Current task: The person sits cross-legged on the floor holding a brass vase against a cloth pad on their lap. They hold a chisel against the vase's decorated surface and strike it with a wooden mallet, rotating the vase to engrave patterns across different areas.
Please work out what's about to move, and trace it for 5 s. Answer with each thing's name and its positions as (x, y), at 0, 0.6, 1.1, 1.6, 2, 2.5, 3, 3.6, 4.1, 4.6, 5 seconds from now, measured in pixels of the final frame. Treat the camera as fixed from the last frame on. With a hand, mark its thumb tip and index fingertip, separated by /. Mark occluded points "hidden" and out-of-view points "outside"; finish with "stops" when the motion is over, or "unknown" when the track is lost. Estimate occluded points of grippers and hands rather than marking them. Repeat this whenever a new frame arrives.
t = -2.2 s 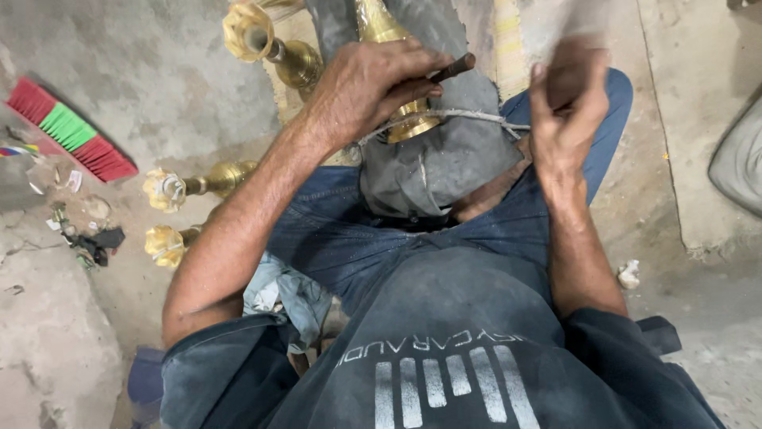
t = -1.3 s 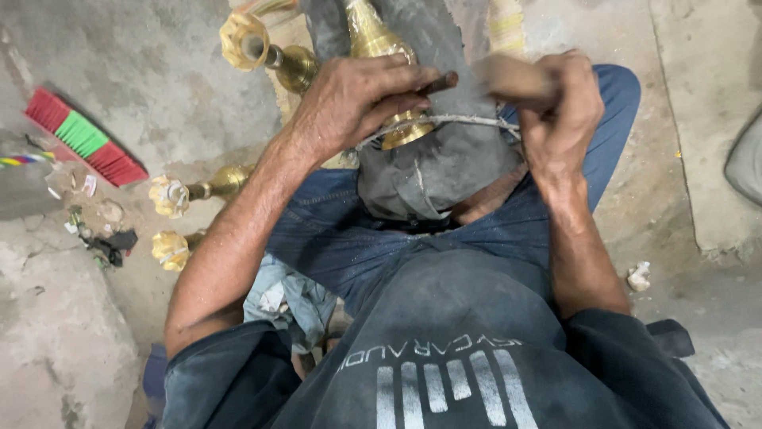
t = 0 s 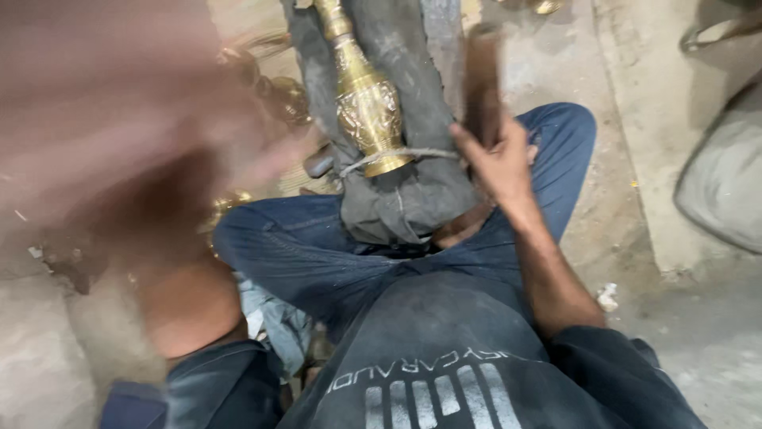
wooden mallet: (482, 89) (440, 104) (410, 100) (457, 95) (464, 87) (470, 86) (464, 92) (458, 88) (463, 86) (500, 95) (490, 98)
small metal chisel: hidden hidden hidden hidden hidden hidden (367, 148) (381, 97) (405, 99) (424, 110) (420, 110)
left hand: (270, 105)/(253, 61) (147, 272)/(72, 272) unknown
right hand: (451, 125)/(467, 123) (425, 124)/(446, 96) (375, 109)/(405, 64) (438, 114)/(460, 83) (451, 114)/(471, 93) (451, 115)/(469, 85) (447, 117)/(468, 97) (453, 123)/(472, 93) (480, 122)/(486, 74) (498, 106)/(510, 80) (508, 110)/(517, 84)

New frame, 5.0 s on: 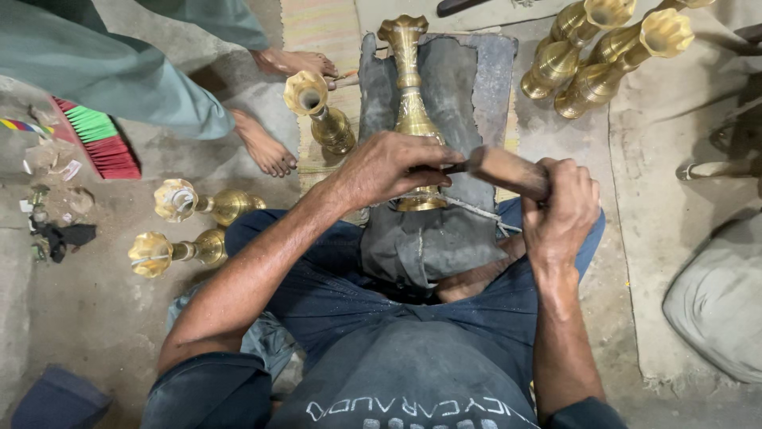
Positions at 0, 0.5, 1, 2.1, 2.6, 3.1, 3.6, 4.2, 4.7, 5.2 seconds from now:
wooden mallet: (514, 174) (529, 169) (506, 175) (437, 122) (479, 92) (438, 128) (470, 99) (443, 55) (458, 46) (466, 18)
small metal chisel: (452, 168) (454, 164) (446, 169) (369, 142) (415, 179) (397, 156) (396, 138) (412, 105) (417, 103) (418, 104)
engraved brass vase: (414, 125) (414, 125) (414, 125) (414, 125) (414, 125) (413, 143) stops
left hand: (446, 186)/(464, 161) (443, 185)/(459, 156) (440, 188)/(456, 161) (389, 157)/(384, 143) (391, 173)/(414, 154) (393, 166)/(390, 150) (405, 149)/(399, 129) (427, 128)/(418, 108) stops
right hand: (527, 189)/(542, 168) (528, 187)/(543, 166) (527, 191)/(541, 167) (460, 147)/(462, 113) (484, 68)/(450, 40) (425, 172)/(445, 123) (453, 140)/(472, 110) (464, 77)/(461, 40) (481, 60)/(487, 27) (480, 73)/(490, 39)

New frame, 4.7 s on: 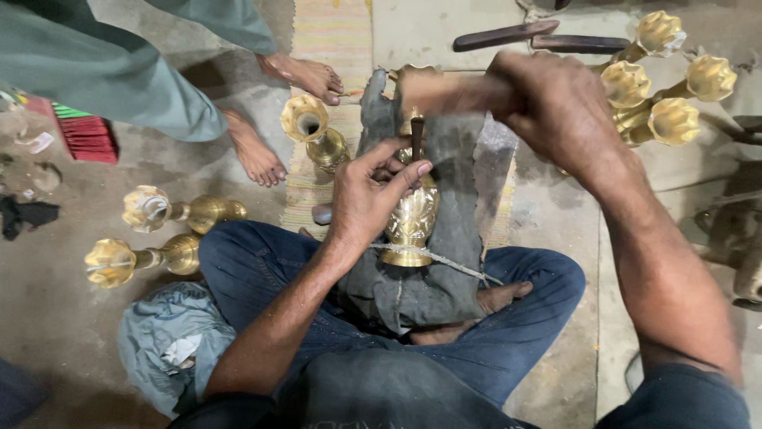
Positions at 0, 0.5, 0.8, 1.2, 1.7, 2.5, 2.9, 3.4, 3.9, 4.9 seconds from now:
wooden mallet: (467, 94) (479, 69) (468, 108) (466, 110) (473, 83) (469, 96) (470, 87) (493, 82) (475, 91) (471, 80)
small metal chisel: (417, 143) (418, 145) (419, 144) (421, 146) (422, 143) (413, 138) (418, 139) (226, 56) (285, 78) (411, 152)
left hand: (424, 168)/(413, 144) (425, 170)/(417, 143) (425, 168)/(415, 144) (426, 169)/(419, 143) (425, 170)/(421, 142) (419, 164)/(414, 137) (423, 165)/(415, 141) (258, 61)/(273, 63) (318, 98)/(317, 88) (420, 179)/(417, 159)
right hand: (487, 112)/(498, 82) (485, 125)/(499, 94) (491, 125)/(502, 97) (489, 125)/(502, 96) (487, 126)/(504, 99) (495, 120)/(510, 88) (489, 124)/(499, 99) (505, 114)/(527, 92) (488, 121)/(508, 100) (487, 121)/(510, 97)

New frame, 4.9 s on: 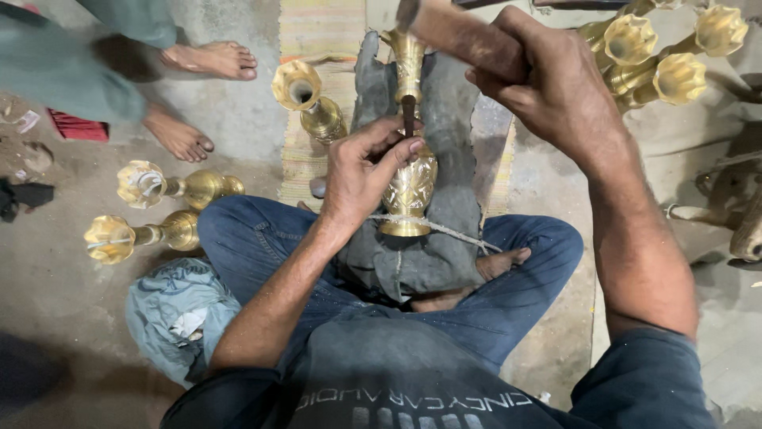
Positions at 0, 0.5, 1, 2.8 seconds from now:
wooden mallet: (470, 39) (465, 74) (468, 74) hidden
left hand: (418, 147)/(415, 126) (424, 141)/(414, 126) (417, 133)/(408, 120) (426, 124)/(432, 98)
right hand: (487, 84)/(511, 57) (501, 88)/(511, 57) (507, 82)/(514, 54) unknown

